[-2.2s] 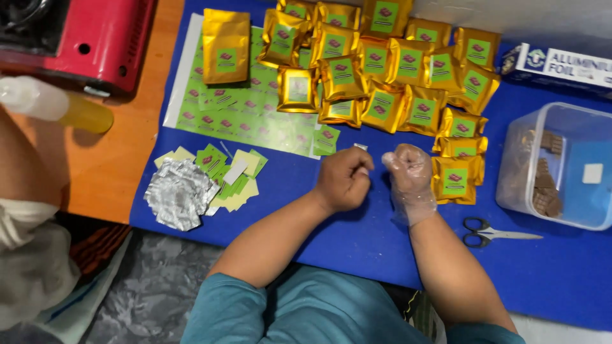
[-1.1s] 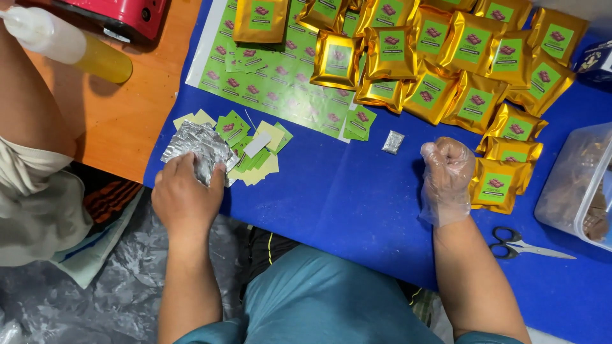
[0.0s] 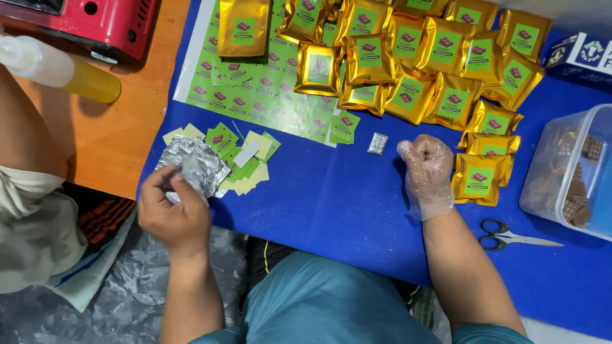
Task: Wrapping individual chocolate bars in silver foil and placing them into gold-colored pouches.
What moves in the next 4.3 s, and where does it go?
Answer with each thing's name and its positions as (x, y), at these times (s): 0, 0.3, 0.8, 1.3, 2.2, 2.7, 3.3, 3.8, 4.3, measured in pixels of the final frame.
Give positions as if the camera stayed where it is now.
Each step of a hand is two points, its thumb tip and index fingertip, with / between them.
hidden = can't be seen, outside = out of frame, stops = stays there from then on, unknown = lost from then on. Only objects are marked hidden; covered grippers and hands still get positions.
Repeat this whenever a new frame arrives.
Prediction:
small silver foil sheet: (191, 178) (309, 165) (366, 176) (380, 190) (378, 193) (378, 193) (378, 193) (382, 196) (387, 196)
left hand: (174, 173)/(173, 168) (295, 167)/(283, 148) (356, 183)/(357, 191) (370, 225)/(377, 212) (367, 239)/(368, 203) (366, 237)/(367, 203) (365, 238)/(367, 203) (370, 239)/(372, 204) (375, 238)/(376, 205)
right hand: (401, 141)/(422, 167) (401, 139)/(420, 166) (385, 167)/(383, 168) (380, 175)/(389, 181) (388, 175)/(398, 173) (390, 163)/(408, 167) (376, 181)/(403, 173) (391, 173)/(402, 171) outside/(604, 167)

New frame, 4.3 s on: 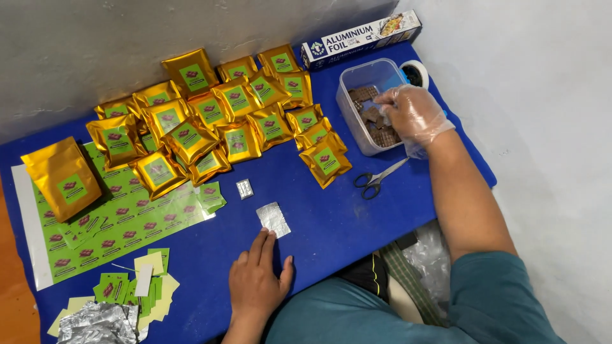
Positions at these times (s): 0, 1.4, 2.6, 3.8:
small brown chocolate bar: hidden (395, 112) (272, 221) (273, 219)
right hand: (385, 106)/(377, 103) (383, 112)/(374, 107) (276, 218)/(273, 210) (380, 116)/(383, 115)

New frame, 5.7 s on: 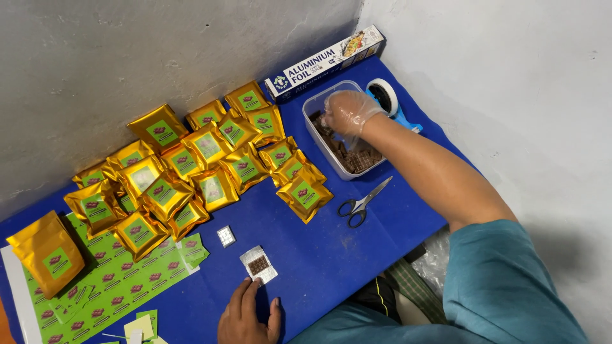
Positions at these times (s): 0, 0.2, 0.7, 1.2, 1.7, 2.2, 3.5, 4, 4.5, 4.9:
left hand: (275, 298)/(258, 279) (276, 298)/(258, 279) (273, 302)/(257, 284) (271, 305)/(256, 289) (267, 308)/(251, 291) (266, 308)/(251, 290) (245, 280)/(234, 267) (248, 262)/(243, 261) (245, 266)/(242, 264) (254, 275)/(247, 263)
right hand: (324, 115)/(337, 125) (334, 110)/(336, 113) (303, 261)/(301, 254) (260, 273)/(258, 264) (262, 272)/(257, 261) (263, 269)/(256, 256) (260, 268)/(268, 259) stops

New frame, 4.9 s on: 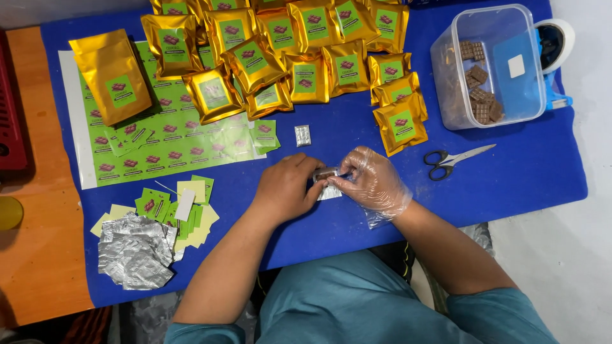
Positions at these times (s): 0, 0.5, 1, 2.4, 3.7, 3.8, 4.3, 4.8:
left hand: (325, 184)/(320, 169) (324, 189)/(321, 170) (323, 187)/(320, 175) (325, 192)/(324, 174) (335, 209)/(317, 177) (333, 208)/(324, 180) (325, 201)/(321, 198) (317, 202)/(314, 204)
right hand: (332, 177)/(344, 174) (332, 176)/(345, 174) (331, 183)/(343, 166) (332, 178)/(343, 184) (334, 179)/(346, 185) (335, 180)/(345, 186) (335, 180)/(344, 182) (345, 185)/(340, 184)

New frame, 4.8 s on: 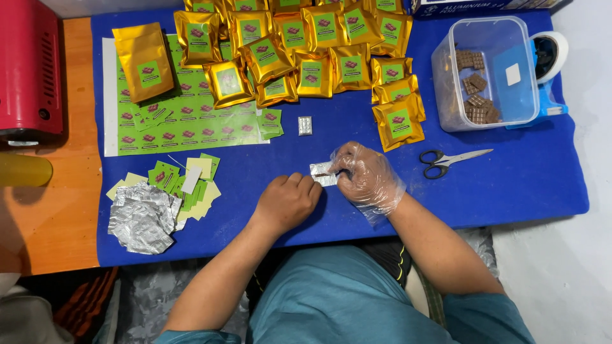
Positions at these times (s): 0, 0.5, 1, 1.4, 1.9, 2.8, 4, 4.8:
small silver foil sheet: (323, 174) (324, 171) (323, 168) (322, 167) (326, 167) (326, 166) (322, 129) (329, 132)
left hand: (314, 188)/(310, 190) (315, 178)/(309, 179) (320, 184)/(316, 156) (321, 177)/(318, 163) (319, 168)/(315, 163) (320, 171)/(316, 163) (319, 130)/(315, 135) (321, 131)/(318, 138)
right hand: (341, 175)/(336, 173) (327, 180)/(334, 174) (326, 171)/(330, 170) (324, 167)/(331, 168) (334, 156)/(329, 151) (321, 176)/(327, 163) (325, 127)/(331, 143) (329, 130)/(337, 137)

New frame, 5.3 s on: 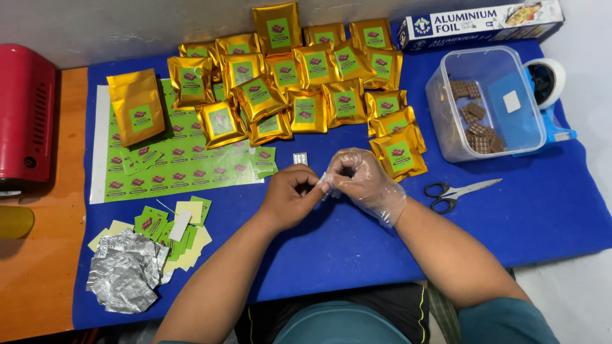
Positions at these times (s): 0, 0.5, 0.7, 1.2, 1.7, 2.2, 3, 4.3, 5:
small silver foil sheet: (325, 184) (325, 180) (325, 180) (323, 181) (322, 180) (326, 175) (326, 171) (315, 167) (320, 169)
left hand: (327, 185)/(322, 191) (326, 182)/(319, 188) (328, 184)/(320, 189) (328, 185)/(320, 192) (327, 184)/(319, 191) (324, 179)/(320, 188) (326, 180)/(321, 186) (317, 172)/(311, 181) (320, 176)/(318, 183)
right hand: (323, 177)/(334, 183) (316, 169)/(326, 177) (312, 168)/(326, 179) (310, 171)/(325, 181) (311, 168)/(325, 180) (319, 163)/(332, 177) (333, 146)/(330, 170) (317, 170)/(316, 158) (316, 170)/(313, 157)

